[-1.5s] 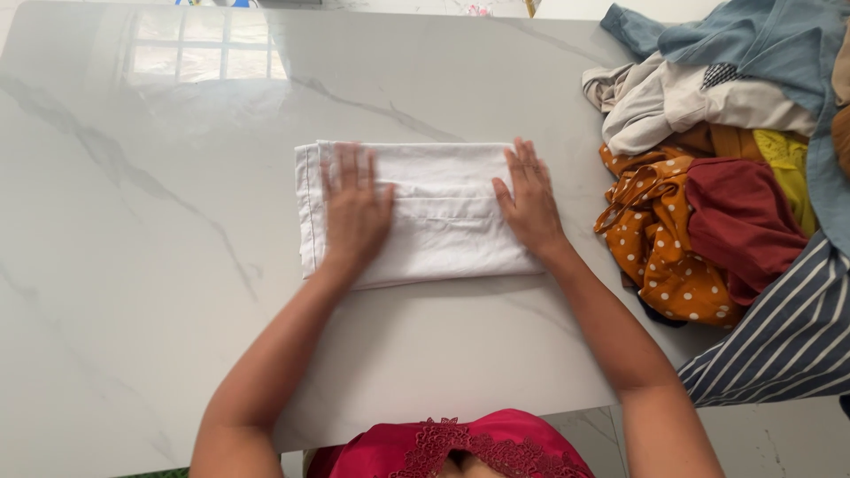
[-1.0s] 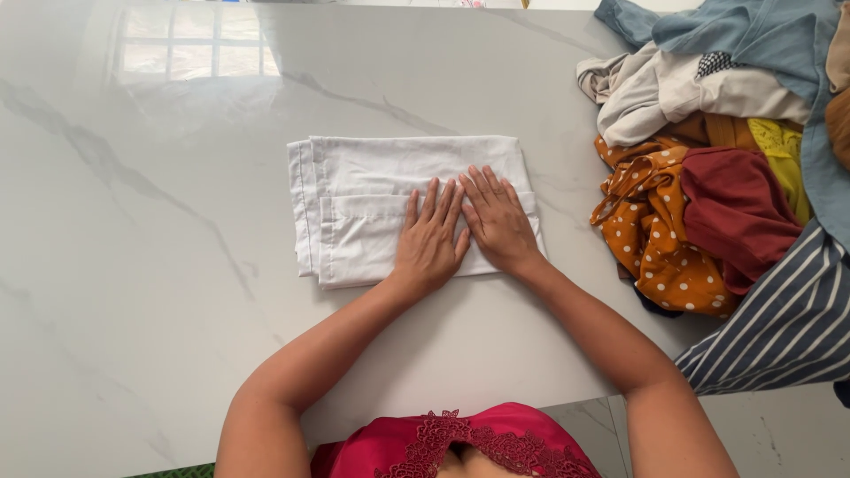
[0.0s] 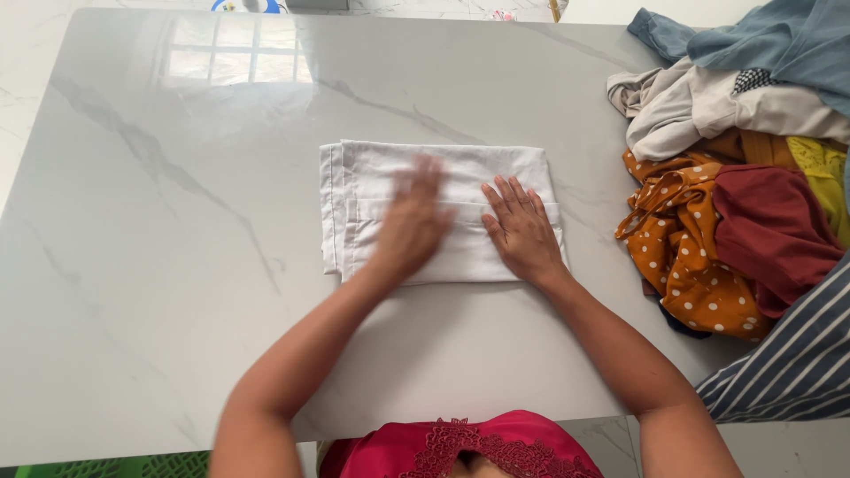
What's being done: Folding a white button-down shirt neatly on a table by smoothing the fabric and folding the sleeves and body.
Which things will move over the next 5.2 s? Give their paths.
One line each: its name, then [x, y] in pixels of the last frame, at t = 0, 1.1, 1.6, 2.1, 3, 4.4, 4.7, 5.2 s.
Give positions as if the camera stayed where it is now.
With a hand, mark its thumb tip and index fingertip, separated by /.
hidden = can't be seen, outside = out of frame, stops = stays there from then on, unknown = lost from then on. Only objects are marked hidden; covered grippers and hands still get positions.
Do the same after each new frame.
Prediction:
white button-down shirt: [442, 212] [442, 212] [442, 212] [442, 212] [424, 195] [437, 198] stops
left hand: [452, 208]/[442, 171] [373, 161]/[356, 126] [437, 189]/[441, 166] [376, 178]/[368, 152] [423, 123]/[417, 73] [447, 265]/[421, 212] [468, 297]/[485, 267] [473, 307]/[490, 278]
right hand: [482, 221]/[484, 188] [513, 189]/[502, 167] [458, 180]/[442, 166] [485, 174]/[483, 150] [519, 243]/[532, 219] [469, 243]/[492, 204] [457, 219]/[440, 201] [401, 237]/[374, 226]

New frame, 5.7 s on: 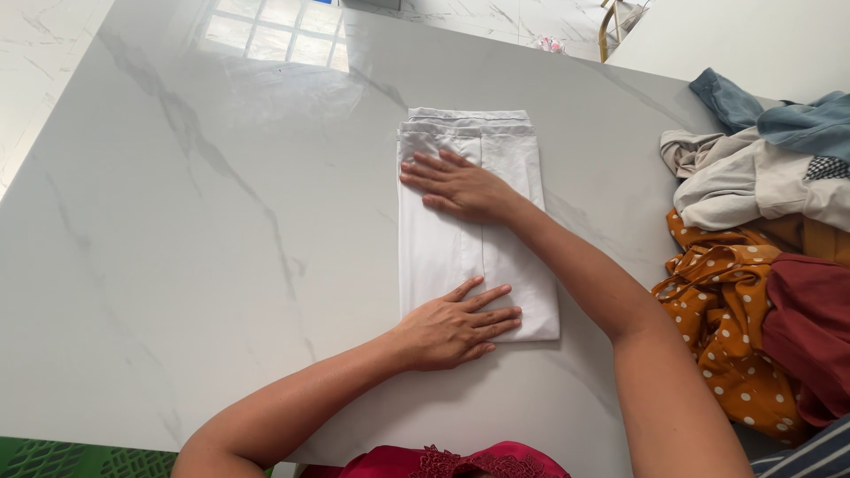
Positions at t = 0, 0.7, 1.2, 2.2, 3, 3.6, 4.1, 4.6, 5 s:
white button-down shirt: [475, 223] [475, 223] [475, 223] [475, 223] [475, 223] [475, 223] [501, 181] [568, 212] [494, 206]
left hand: [493, 347]/[519, 322] [492, 347]/[519, 321] [492, 352]/[518, 324] [494, 362]/[524, 332] [455, 257]/[437, 214] [389, 235]/[401, 202] [405, 212]/[349, 146] [389, 228]/[420, 200] [355, 185]/[358, 170]
right hand: [423, 202]/[402, 178] [420, 134]/[414, 104] [436, 285]/[407, 267] [439, 134]/[445, 100] [501, 262]/[521, 224] [468, 339]/[454, 316] [563, 197]/[560, 176] [805, 90]/[783, 135] [672, 169]/[653, 168]

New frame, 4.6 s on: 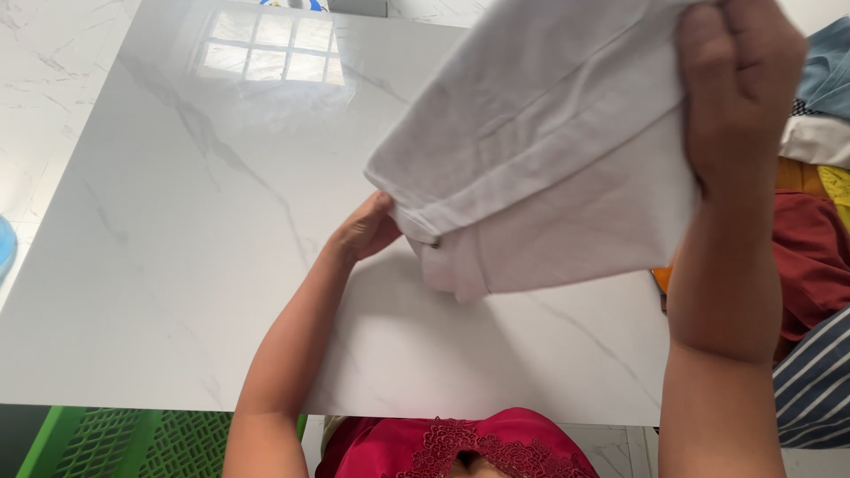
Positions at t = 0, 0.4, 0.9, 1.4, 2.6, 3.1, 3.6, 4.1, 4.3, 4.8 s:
white button-down shirt: [545, 159] [481, 167] [437, 208] stops
left hand: [387, 190]/[414, 169] [354, 154]/[355, 143] [350, 149]/[329, 139] [356, 169]/[333, 151] [501, 179]/[508, 155] [461, 189]/[451, 164] [417, 178]/[409, 153] [413, 174]/[395, 147] [424, 163]/[400, 124] [501, 231]/[510, 189]
right hand: [706, 6]/[699, 49] [634, 111]/[620, 115] [545, 196]/[558, 195] [531, 280]/[558, 224] [513, 156]/[499, 141] [486, 184]/[484, 162] [487, 184]/[486, 162] [516, 176]/[535, 158] [531, 167]/[551, 146] [506, 212]/[510, 180]

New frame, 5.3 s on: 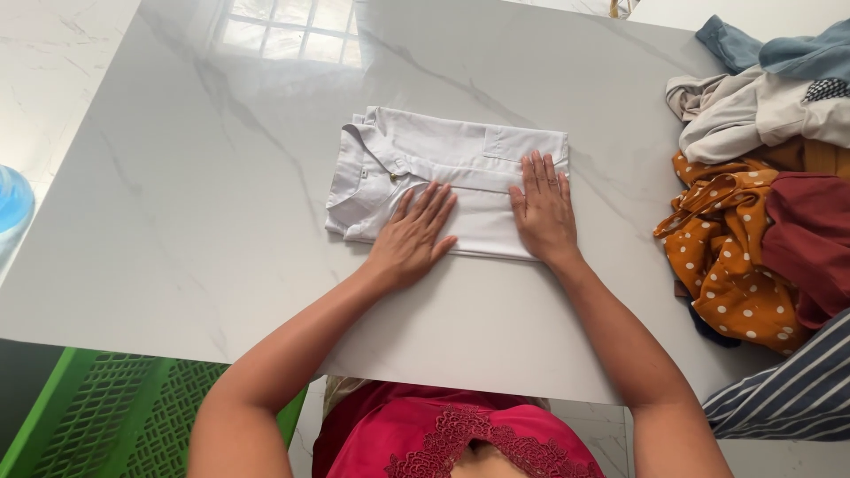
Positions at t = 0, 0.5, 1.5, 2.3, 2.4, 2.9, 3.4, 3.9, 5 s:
left hand: [456, 239]/[455, 197] [377, 261]/[370, 228] [352, 237]/[345, 238] [344, 243]/[347, 234] [352, 243]/[360, 235] [360, 236]/[363, 233] [343, 236]/[348, 234] [345, 235]/[353, 227] [349, 243]/[357, 231]
right hand: [510, 190]/[524, 160] [509, 189]/[522, 161] [510, 190]/[522, 162] [516, 186]/[523, 169] [498, 206]/[501, 200] [456, 245]/[459, 244] [463, 247]/[467, 246] [570, 257]/[570, 243] [587, 260]/[586, 249]

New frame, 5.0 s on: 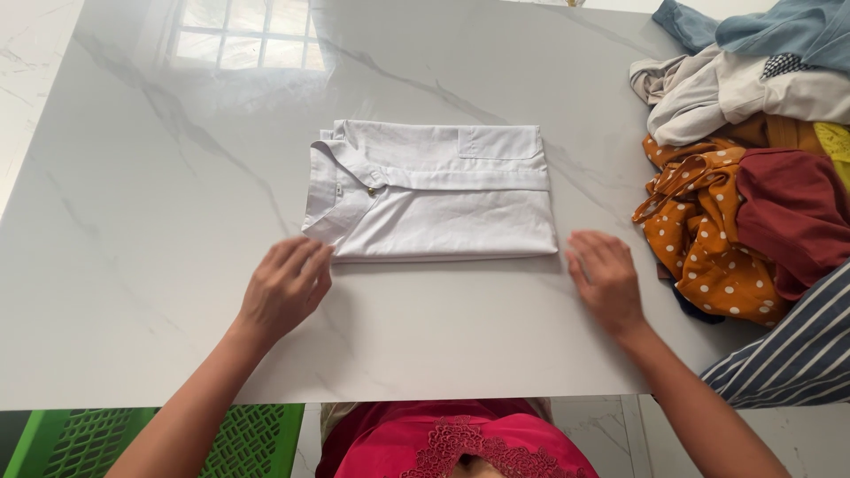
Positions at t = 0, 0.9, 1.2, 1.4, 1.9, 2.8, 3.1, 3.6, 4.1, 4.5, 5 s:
left hand: [326, 263]/[333, 250] [453, 208]/[432, 166] [424, 184]/[391, 145] [339, 151]/[326, 169] [363, 163]/[357, 173] [403, 155]/[398, 133] [405, 158]/[391, 129] [505, 170]/[505, 137] [465, 158]/[454, 132] [400, 145]/[382, 122] [484, 166]/[479, 139]
right hand: [568, 253]/[567, 242] [488, 200]/[514, 163] [496, 195]/[528, 163] [502, 192]/[528, 162] [502, 193]/[525, 164] [476, 164]/[482, 137] [503, 152]/[526, 134] [495, 168]/[495, 136] [495, 160]/[491, 142] [496, 162]/[492, 142] [491, 163]/[484, 140]

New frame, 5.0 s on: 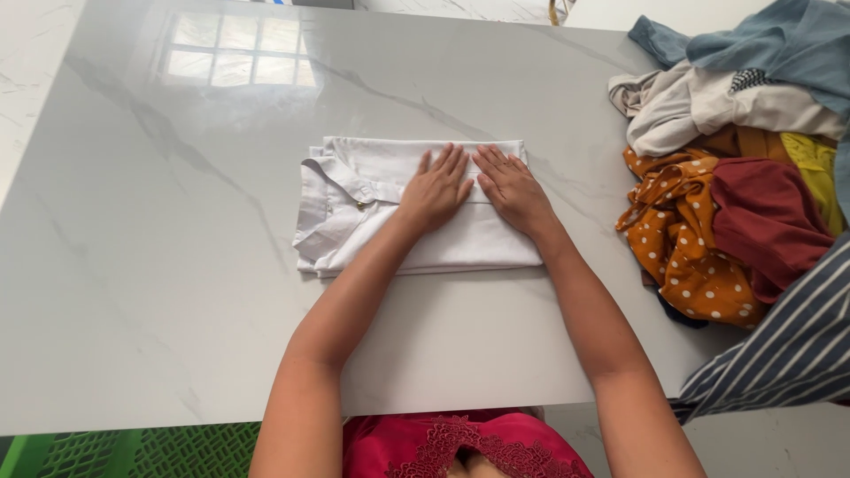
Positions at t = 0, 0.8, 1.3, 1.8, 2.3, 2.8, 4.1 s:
white button-down shirt: [416, 207] [416, 207] [408, 200] [403, 208] [393, 202] stops
left hand: [473, 181]/[467, 156] [416, 233]/[434, 197] [384, 204]/[404, 182] [357, 167]/[353, 125] [417, 236]/[393, 195] [374, 230]/[339, 199] [317, 187]/[296, 193]
right hand: [480, 179]/[472, 157] [515, 159]/[513, 129] [518, 164]/[521, 169] [485, 233]/[500, 248] [414, 231]/[412, 197] [420, 228]/[428, 188] [465, 169]/[480, 171]

